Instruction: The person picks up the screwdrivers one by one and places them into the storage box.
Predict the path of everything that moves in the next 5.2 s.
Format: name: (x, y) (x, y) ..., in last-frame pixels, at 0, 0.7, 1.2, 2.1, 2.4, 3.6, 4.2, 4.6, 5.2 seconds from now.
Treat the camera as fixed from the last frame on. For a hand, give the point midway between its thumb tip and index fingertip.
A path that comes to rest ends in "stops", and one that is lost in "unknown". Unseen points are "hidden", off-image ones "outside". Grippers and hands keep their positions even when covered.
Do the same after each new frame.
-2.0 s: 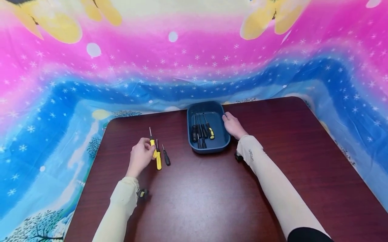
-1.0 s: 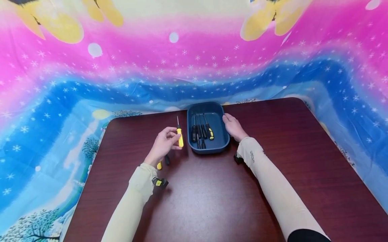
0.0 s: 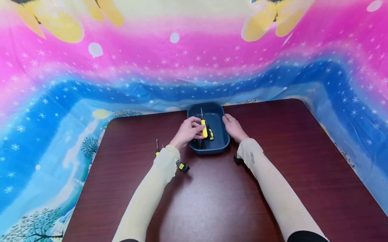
yellow-handled screwdriver: (204, 124) (213, 118) (216, 120) (221, 127) stops
left hand: (206, 124) (216, 117) (218, 119) (223, 128) (224, 130) (210, 120) (168, 134) (157, 155) (156, 156)

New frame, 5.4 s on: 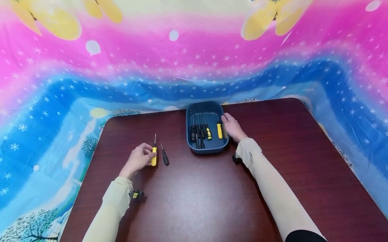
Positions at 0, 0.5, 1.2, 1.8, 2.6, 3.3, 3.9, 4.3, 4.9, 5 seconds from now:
yellow-handled screwdriver: (155, 152) (165, 142) (189, 134) (203, 125) (211, 119) (214, 124) (215, 125) stops
left hand: (156, 153) (166, 144) (191, 135) (206, 125) (213, 118) (217, 124) stops

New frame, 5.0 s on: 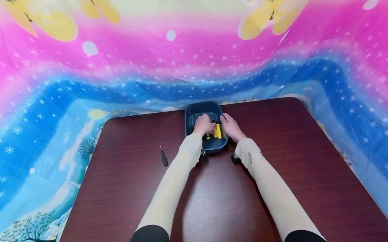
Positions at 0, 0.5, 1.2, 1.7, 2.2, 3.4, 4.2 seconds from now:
small black screwdriver: (163, 156) (163, 156) (163, 156) (163, 156) (162, 156) (158, 147) (162, 144)
left hand: (217, 127) (215, 119) (177, 131) (163, 153) (165, 156) (160, 148) (165, 146)

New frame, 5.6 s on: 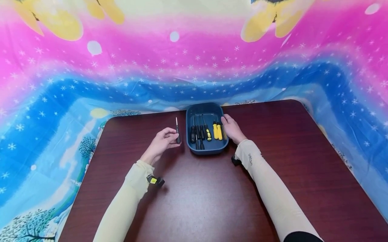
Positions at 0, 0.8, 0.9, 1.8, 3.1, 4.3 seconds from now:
small black screwdriver: (178, 132) (190, 124) (192, 123) (203, 118) (208, 119) (211, 125)
left hand: (179, 135) (193, 126) (195, 126) (206, 120) (212, 121) (214, 127)

